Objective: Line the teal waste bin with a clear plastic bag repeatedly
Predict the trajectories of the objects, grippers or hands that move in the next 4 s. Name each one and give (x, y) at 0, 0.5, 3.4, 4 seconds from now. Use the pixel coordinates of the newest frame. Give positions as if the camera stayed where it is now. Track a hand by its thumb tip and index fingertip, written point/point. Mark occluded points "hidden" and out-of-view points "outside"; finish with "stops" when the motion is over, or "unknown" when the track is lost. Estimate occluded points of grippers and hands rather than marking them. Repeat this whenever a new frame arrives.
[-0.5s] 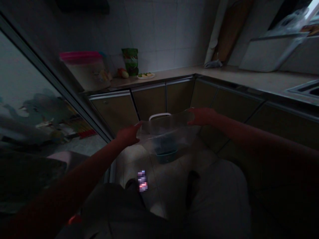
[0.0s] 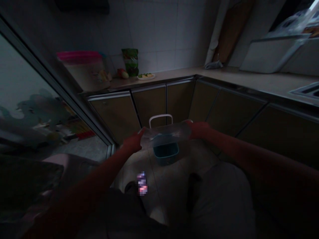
clear plastic bag: (165, 135) (168, 141) (165, 144) (166, 147)
left hand: (140, 147)/(144, 128) (150, 149)/(152, 133) (150, 144)/(149, 143) (156, 152)/(156, 149)
right hand: (188, 138)/(186, 123) (188, 139)/(185, 129) (177, 137)/(176, 138) (179, 150)/(175, 149)

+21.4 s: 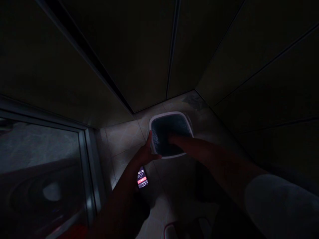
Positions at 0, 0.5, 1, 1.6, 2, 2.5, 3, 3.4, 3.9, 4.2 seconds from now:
white hinged bin rim: (171, 135) (171, 135) (171, 135) (171, 135) (171, 135) (171, 135) (171, 135) (172, 135) (170, 117) (164, 100)
left hand: (162, 158)/(149, 133) (162, 151)/(158, 139) (145, 152)/(141, 143) (127, 129)/(91, 100) (128, 129)/(91, 96) (150, 171)/(148, 171) (166, 187)/(169, 177) (162, 187)/(165, 173) (157, 178)/(162, 156) (155, 177)/(161, 157)

